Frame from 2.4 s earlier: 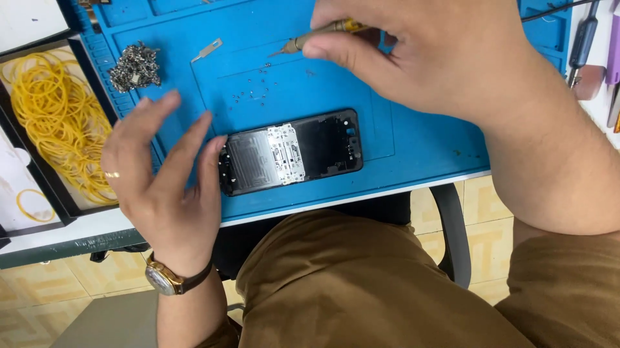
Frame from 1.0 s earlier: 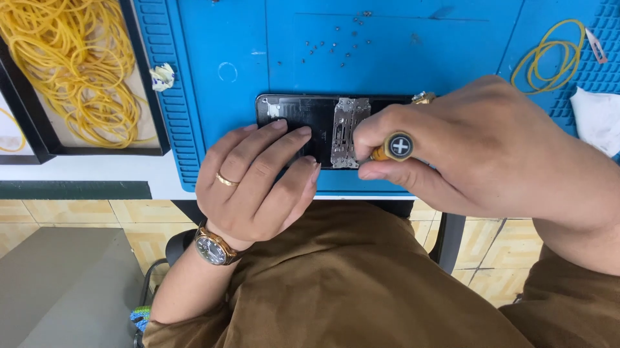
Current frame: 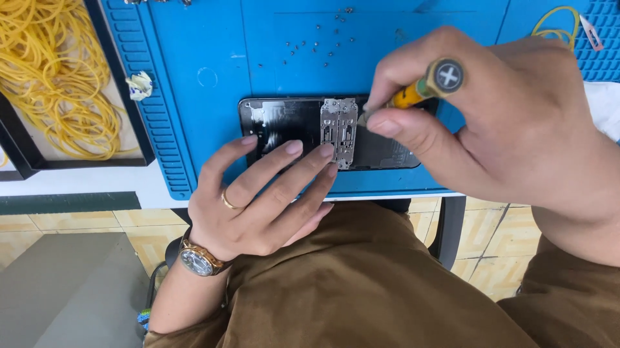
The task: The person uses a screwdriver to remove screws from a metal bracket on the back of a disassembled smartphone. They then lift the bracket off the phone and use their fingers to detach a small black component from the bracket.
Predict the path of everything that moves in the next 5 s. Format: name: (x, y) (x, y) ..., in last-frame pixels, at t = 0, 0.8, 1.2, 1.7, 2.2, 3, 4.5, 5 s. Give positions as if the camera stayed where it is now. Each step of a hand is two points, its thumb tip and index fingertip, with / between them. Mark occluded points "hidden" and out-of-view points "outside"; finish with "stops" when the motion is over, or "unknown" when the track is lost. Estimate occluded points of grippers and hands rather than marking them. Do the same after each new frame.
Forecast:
gold and yellow screwdriver: (412, 94) (391, 200) (376, 193) (373, 191) (415, 177) (534, 21) (402, 107) (375, 152)
phone half with silvery inner panel: (281, 128) (281, 135) (275, 134) (267, 138) (270, 132) (314, 137) (271, 136) (279, 131)
left hand: (329, 208)/(334, 167) (324, 210)/(321, 176) (308, 198)/(312, 169) (302, 199)/(297, 171) (304, 185)/(294, 171) (322, 78)/(311, 76) (312, 188)/(300, 152) (314, 188)/(304, 148)
right hand: (377, 124)/(378, 94) (376, 172)/(359, 178) (359, 220)/(416, 211) (371, 212)/(397, 188) (402, 193)/(410, 156) (515, 30)/(567, 43) (370, 122)/(354, 113) (373, 123)/(353, 133)

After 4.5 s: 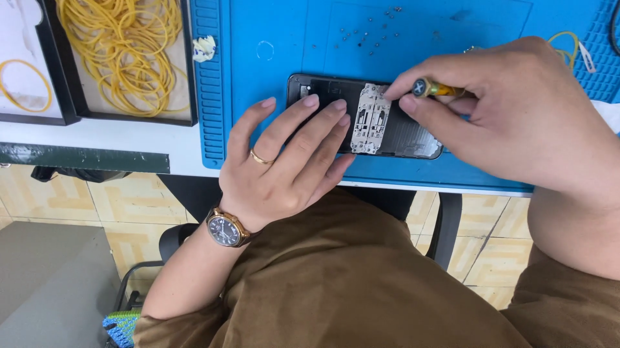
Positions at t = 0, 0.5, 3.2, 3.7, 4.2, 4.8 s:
gold and yellow screwdriver: (438, 89) (406, 131) hidden (460, 52) (448, 73) (435, 96)
phone half with silvery inner panel: (324, 100) (330, 97) (326, 113) (326, 113) (326, 113) (335, 128)
thin silver cover plate: (362, 118) (362, 118) (366, 118) (342, 133) (298, 53) (285, 56)
thin silver cover plate: (379, 121) (379, 125) hidden (412, 51) (419, 47) (428, 42)
left hand: (354, 151)/(346, 119) (358, 149)/(349, 115) (365, 141)/(365, 124) (352, 136)/(345, 111) (294, 48)/(286, 52) (355, 156)/(351, 78)
right hand: (408, 100)/(392, 94) (408, 105)/(389, 112) unknown

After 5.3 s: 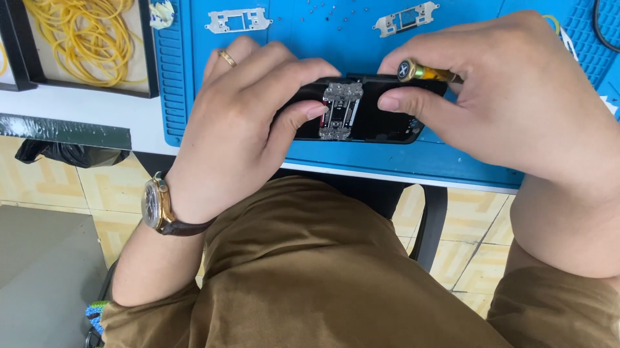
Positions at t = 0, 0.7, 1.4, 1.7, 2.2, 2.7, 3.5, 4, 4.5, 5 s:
gold and yellow screwdriver: (426, 72) (425, 67) (423, 90) (451, 110) (465, 52) outside (480, 62) (485, 92) (517, 88) (536, 45)
phone half with silvery inner panel: (305, 108) (294, 121) (320, 134) (312, 115) (302, 121) (303, 126) stops
black phone half with camera holes: (389, 114) (395, 112) (402, 111) stops
metal hinge bracket with black spine: (340, 110) (333, 110) (357, 122) (364, 141) (368, 99) outside (403, 7) (399, 20) (401, 48) (409, 29)
left hand: (320, 101)/(332, 73) (297, 85)/(319, 66) (326, 103)/(348, 74) (307, 86)/(326, 61) (301, 86)/(314, 71) (440, 3)/(420, 8) outside (407, 2)/(423, 5) (402, 26)/(413, 58) (391, 33)/(408, 25)
right hand: (382, 96)/(384, 86) (394, 92)/(396, 55) (361, 100)/(383, 99) (374, 117)/(389, 116) (398, 69)/(406, 69) outside/(508, 5) (404, 42)/outside (407, 48)/outside (407, 82)/(440, 5) (424, 35)/(437, 5)

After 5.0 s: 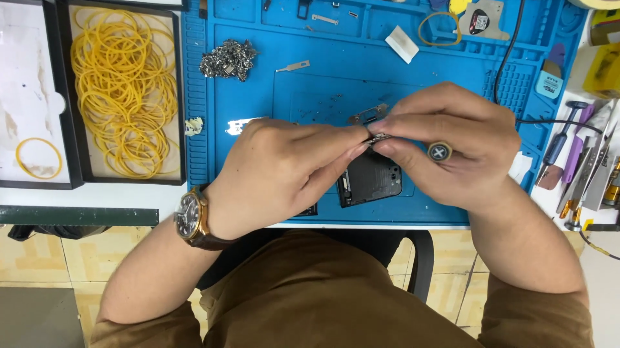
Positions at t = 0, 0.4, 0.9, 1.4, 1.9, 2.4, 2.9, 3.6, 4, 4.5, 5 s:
gold and yellow screwdriver: (440, 152) (439, 180) (443, 191) (426, 171) (424, 175) (458, 167) (472, 149) (476, 161) (517, 151) outside (501, 135)
metal hinge bracket with black spine: (366, 140) (366, 151) (356, 152) (358, 150) (360, 155) (366, 156) (366, 131) (378, 145) (413, 139) (502, 43) (458, 62)
left hand: (354, 152)/(365, 144) (356, 157)/(360, 163) (359, 154)/(373, 174) (358, 154)/(374, 161) (363, 153)/(355, 190) (370, 154)/(366, 186) (365, 134)/(377, 125) (373, 149)/(374, 129) (402, 157)/(416, 130) (527, 53)/(482, 53) (490, 67)/(479, 58)
right hand: (376, 145)/(380, 130) (380, 155)/(385, 138) (374, 170)/(385, 152) (370, 172)/(382, 120) (372, 172)/(374, 133) (411, 152)/(385, 138) (400, 142)/(404, 115) (398, 167)/(401, 133) (433, 152)/(442, 119) (557, 100)/(569, 70) (440, 92)/(481, 78)

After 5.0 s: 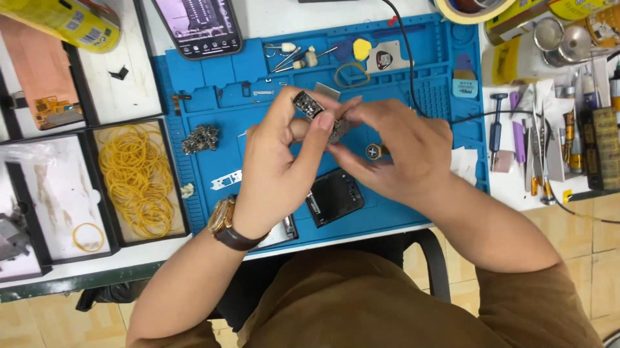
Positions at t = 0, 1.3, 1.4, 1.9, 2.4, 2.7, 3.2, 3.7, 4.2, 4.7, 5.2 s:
gold and yellow screwdriver: (376, 151) (313, 140) (319, 139) (339, 122) (361, 140) (341, 142) (331, 145) (360, 125) (354, 119) (349, 126) (341, 137)
metal hinge bracket with black spine: (320, 114) (260, 112) (264, 109) (282, 107) (285, 113) (277, 118) (280, 121) (280, 121) (285, 117) (284, 111) (281, 108)
left hand: (327, 117)/(328, 110) (245, 107)/(288, 134) (246, 105)/(289, 138) (269, 108)/(305, 149) (290, 104)/(287, 117) (287, 101)/(284, 147) (289, 97)/(291, 139) (289, 108)/(287, 138) (299, 105)/(298, 120) (293, 98)/(296, 126) (289, 96)/(291, 131)
right hand: (326, 131)/(345, 117) (278, 121)/(284, 153) (288, 125)/(288, 155) (296, 146)/(294, 150) (298, 131)/(317, 92) (292, 129)/(291, 83) (296, 126)/(298, 87) (307, 115)/(302, 100) (309, 96)/(306, 97) (306, 104)/(308, 94) (295, 117)/(304, 90)

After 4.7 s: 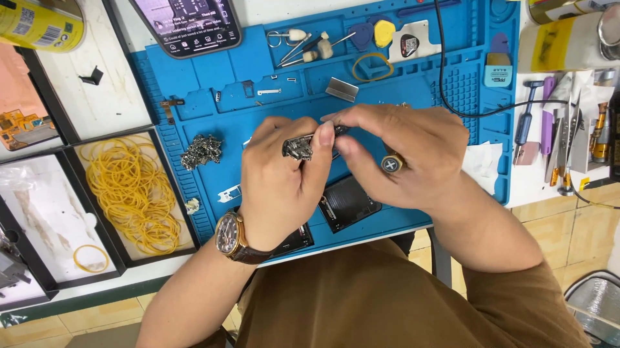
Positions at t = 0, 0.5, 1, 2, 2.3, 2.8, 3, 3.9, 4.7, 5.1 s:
gold and yellow screwdriver: (391, 162) (382, 176) (414, 167) (422, 187) (409, 184) (387, 181) (377, 183) (381, 181) (365, 181) (357, 183)
metal hinge bracket with black spine: (312, 142) (309, 140) (304, 133) (322, 152) (312, 135) (305, 136) (305, 140) (305, 139) (299, 135) (296, 139)
left hand: (325, 133)/(324, 154) (321, 131)/(319, 162) (314, 120)/(305, 162) (336, 140)/(304, 205) (323, 129)/(300, 185) (312, 134)/(298, 168) (312, 138)/(300, 168) (316, 147)/(323, 158) (330, 154)/(319, 162) (319, 159)/(327, 149)
right hand: (338, 134)/(339, 121) (325, 150)/(336, 117) (358, 149)/(352, 125) (355, 175)/(345, 165) (355, 153)/(343, 146) (360, 131)/(337, 127) (362, 136)/(336, 127) (356, 139)/(338, 132) (348, 137)/(328, 126) (333, 144)/(328, 128)

